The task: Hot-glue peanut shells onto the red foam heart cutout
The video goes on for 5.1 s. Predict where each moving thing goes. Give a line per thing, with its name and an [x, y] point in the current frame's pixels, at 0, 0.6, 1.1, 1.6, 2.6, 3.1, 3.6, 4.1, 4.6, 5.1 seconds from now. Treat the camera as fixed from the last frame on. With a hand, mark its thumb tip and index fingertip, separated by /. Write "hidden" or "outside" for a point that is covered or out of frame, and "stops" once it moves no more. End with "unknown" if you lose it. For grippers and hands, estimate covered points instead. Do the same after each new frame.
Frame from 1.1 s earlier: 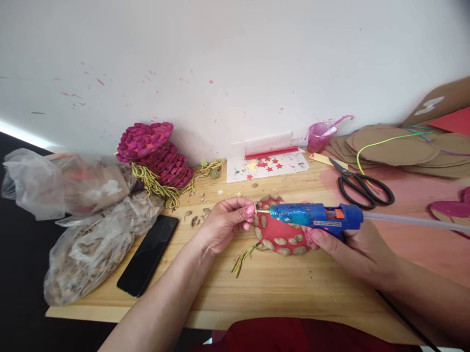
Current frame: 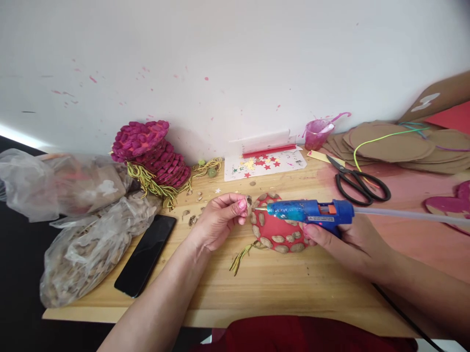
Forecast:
blue hot glue gun: [311, 212] [318, 189] [316, 189] stops
peanut shell half: [249, 204] [265, 233] hidden hidden [269, 237] [269, 238] hidden hidden hidden hidden
left hand: [250, 202]/[246, 203] [263, 230]/[270, 235] [266, 237]/[269, 240] [267, 238]/[270, 241] [263, 230]/[271, 230] [266, 233]/[272, 235] [265, 235]/[272, 239] stops
right hand: [304, 226]/[308, 235] [308, 198]/[309, 217] [305, 197]/[304, 212] stops

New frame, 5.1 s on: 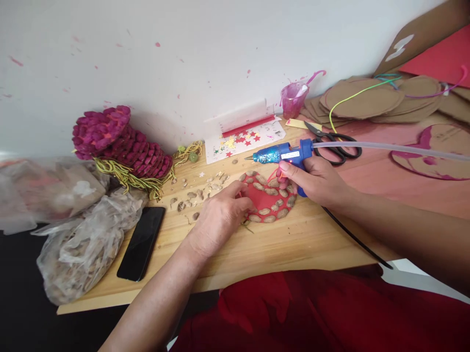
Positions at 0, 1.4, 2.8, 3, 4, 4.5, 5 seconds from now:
blue hot glue gun: [287, 154] [289, 151] [287, 152] [290, 149] [290, 150] [291, 150] [291, 146]
left hand: [247, 208]/[253, 212] [249, 228]/[253, 206] [250, 228]/[252, 210] [250, 227]/[252, 211] [247, 214]/[259, 212] [246, 214]/[259, 216] [239, 202]/[243, 206]
right hand: [277, 164]/[282, 180] [277, 162]/[282, 171] [275, 158]/[284, 173] [278, 160]/[284, 170] [281, 158]/[282, 173] [280, 158]/[282, 175] [281, 155]/[284, 170]

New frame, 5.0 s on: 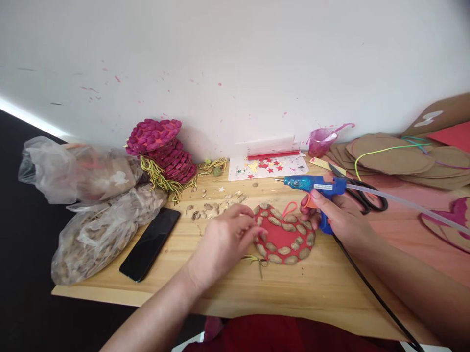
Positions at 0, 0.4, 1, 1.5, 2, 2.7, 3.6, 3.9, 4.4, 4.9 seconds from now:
blue hot glue gun: [319, 185] [319, 186] [318, 186] [318, 185] [318, 186] [323, 185] [330, 210] stops
peanut shell half: hidden hidden hidden hidden hidden [273, 228] [264, 199] stops
left hand: [259, 227]/[261, 231] [226, 187]/[224, 196] [232, 204]/[235, 207] [236, 207]/[240, 209] [235, 211]/[240, 216] [266, 224]/[271, 226] [265, 202]/[261, 201] stops
right hand: [308, 191]/[307, 206] [308, 191]/[305, 205] [306, 192]/[305, 206] [306, 191]/[305, 205] [308, 192]/[306, 203] [314, 188]/[310, 204] [315, 229]/[306, 223] [314, 229]/[301, 217] [315, 223]/[307, 227] [317, 221]/[314, 229]

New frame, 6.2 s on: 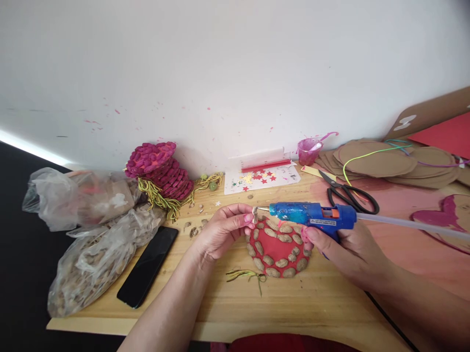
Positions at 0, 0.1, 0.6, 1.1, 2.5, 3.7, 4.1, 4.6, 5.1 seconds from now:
blue hot glue gun: [314, 215] [314, 215] [311, 223] [311, 224] [310, 209] [304, 199] stops
peanut shell half: [255, 213] [255, 213] [249, 208] [250, 209] [253, 213] [288, 245] [287, 246] [287, 246] hidden
left hand: [253, 217]/[252, 214] [254, 218]/[252, 215] [248, 211]/[246, 210] [249, 212]/[248, 211] [252, 216]/[250, 213] [281, 247]/[285, 250] [279, 247]/[285, 250] [279, 247]/[284, 250] [279, 248]/[282, 256]
right hand: [303, 228]/[312, 245] [304, 228]/[314, 245] [302, 240]/[303, 249] [303, 241]/[304, 249] [301, 220]/[306, 236] [296, 206]/[296, 219] stops

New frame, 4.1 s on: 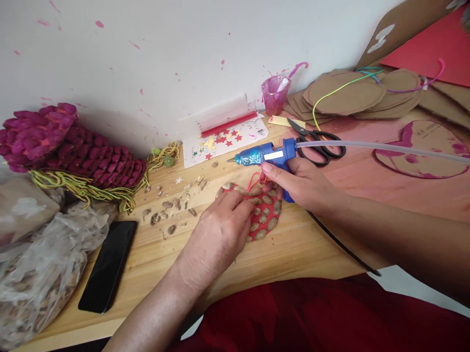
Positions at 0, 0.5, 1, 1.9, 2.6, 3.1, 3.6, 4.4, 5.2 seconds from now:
blue hot glue gun: [269, 154] [269, 154] [269, 154] [272, 152] [270, 153] [272, 149] [273, 146] [277, 143] [270, 147]
left hand: [247, 213]/[255, 215] [248, 214]/[254, 215] [248, 214]/[252, 221] [251, 230]/[260, 217] [253, 232]/[253, 230] [255, 230]/[255, 227] [255, 229]/[256, 227] [143, 215]/[152, 214] [151, 217]/[162, 213]

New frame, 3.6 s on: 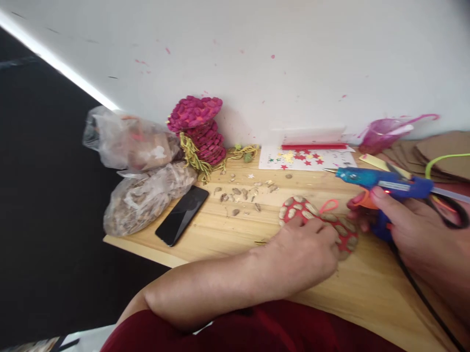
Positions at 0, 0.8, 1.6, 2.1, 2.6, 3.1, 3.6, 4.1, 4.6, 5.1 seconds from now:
blue hot glue gun: [388, 184] [399, 182] [387, 183] [385, 182] [385, 181] [386, 182] [385, 180] stops
peanut shell half: hidden hidden hidden hidden hidden hidden [310, 215] [304, 208] [301, 213] [303, 214]
left hand: [328, 252]/[324, 250] [230, 191]/[233, 193] [228, 195]/[235, 196] [229, 196]/[233, 201] [241, 194]/[242, 199] [238, 195]/[240, 200] [312, 218]/[304, 220] [301, 208]/[305, 208] [301, 213]/[295, 214] [306, 215]/[295, 213]
right hand: [369, 185]/[359, 206] [379, 189]/[365, 199] [368, 188]/[361, 199] [364, 190]/[357, 200] [365, 188]/[358, 201] stops

